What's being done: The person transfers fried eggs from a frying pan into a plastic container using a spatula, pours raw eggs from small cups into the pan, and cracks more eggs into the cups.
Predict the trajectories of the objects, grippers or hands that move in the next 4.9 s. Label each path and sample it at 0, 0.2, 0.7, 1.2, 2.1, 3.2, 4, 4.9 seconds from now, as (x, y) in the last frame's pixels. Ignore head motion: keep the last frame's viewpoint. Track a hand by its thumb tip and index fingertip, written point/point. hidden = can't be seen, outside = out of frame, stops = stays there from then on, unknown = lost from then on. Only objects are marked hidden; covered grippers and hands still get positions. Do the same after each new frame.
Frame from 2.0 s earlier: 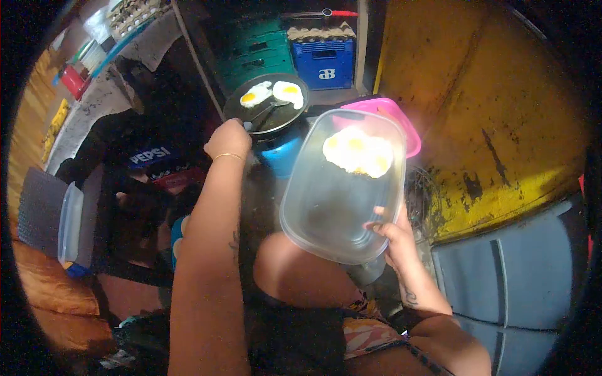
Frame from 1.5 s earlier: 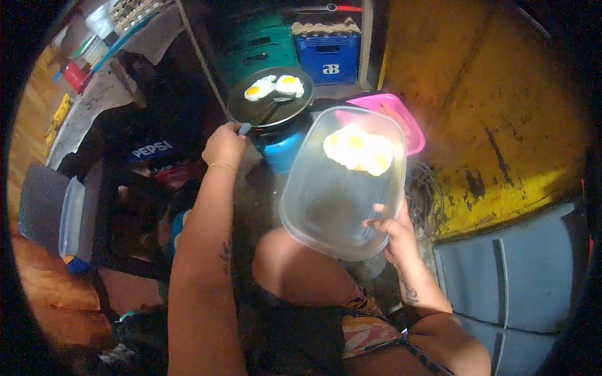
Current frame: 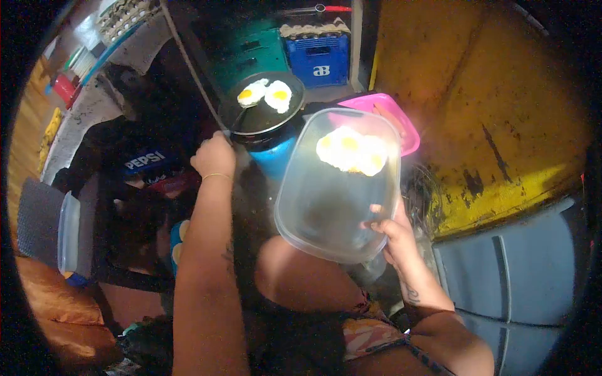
metal spatula with grey-purple handle: (236, 120) (229, 119) (227, 134) (236, 148) (285, 178) (251, 140) (238, 130) (240, 132)
clear plastic container: (339, 185) (339, 186) (336, 189) (332, 194) (325, 195) (326, 194) (338, 187) (328, 185)
fried egg: (251, 93) (246, 91) (251, 104) (262, 117) (345, 141) hidden hidden hidden
left hand: (221, 144)/(220, 141) (211, 146)/(209, 142) (205, 170)/(203, 162) (217, 178)/(213, 170) (241, 221)/(242, 199) (217, 188)/(212, 170) (211, 152)/(213, 142) (215, 153)/(211, 142)
right hand: (378, 226)/(386, 182) (377, 227)/(384, 185) (375, 219)/(382, 185) (373, 227)/(379, 183) (363, 232)/(364, 179) (360, 226)/(366, 184) (376, 225)/(385, 185) (369, 222)/(377, 179)

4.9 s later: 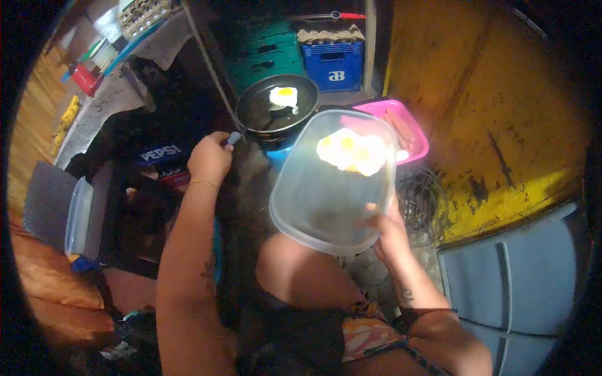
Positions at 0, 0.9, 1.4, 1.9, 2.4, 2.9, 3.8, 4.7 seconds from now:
metal spatula with grey-purple handle: (254, 129) (236, 139) (268, 169) (286, 160) (274, 160) (226, 166) (168, 290) (172, 288)
clear plastic container: (334, 181) (329, 191) (323, 194) (322, 195) (322, 192) (318, 193) (139, 235) (84, 236)
fried egg: (284, 97) (269, 106) (330, 138) (345, 164) (339, 150) (328, 146) (117, 207) (79, 221)
left hand: (229, 147)/(225, 137) (212, 168)/(206, 156) (226, 200)/(225, 182) (233, 166)/(238, 156) (212, 179)/(215, 165) (175, 218)/(169, 196) (169, 308)/(164, 302) (176, 311)/(173, 308)
right hand: (371, 219)/(382, 179) (365, 230)/(373, 184) (360, 228)/(365, 190) (357, 231)/(365, 194) (352, 232)/(364, 191) (354, 232)/(365, 184) (164, 225)/(168, 193) (76, 233)/(83, 223)

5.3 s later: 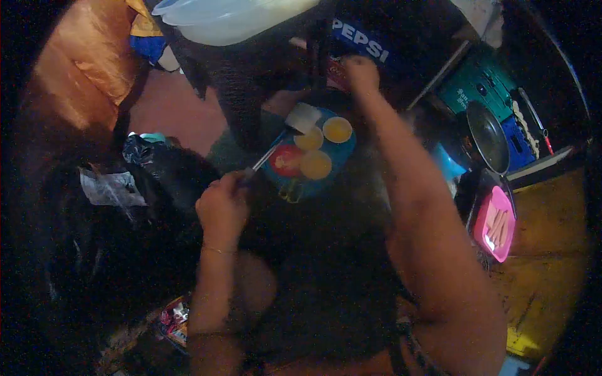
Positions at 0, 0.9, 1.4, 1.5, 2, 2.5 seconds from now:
metal spatula with grey-purple handle: (270, 152) (274, 152) (281, 152) (283, 153) (279, 158) (272, 156)
small white cup of raw egg: (315, 165) (316, 166) (430, 112) (461, 111) (493, 129) (499, 131)
left hand: (241, 191)/(238, 177) (247, 184)/(242, 169) (250, 184)/(246, 169) (252, 185)/(249, 170) (251, 189)/(249, 174) (243, 189)/(241, 173)
right hand: (338, 59)/(342, 61) (327, 171)/(332, 166) (442, 124)/(444, 121) (470, 120)/(472, 119) (500, 134)/(503, 135) (505, 128)/(508, 124)

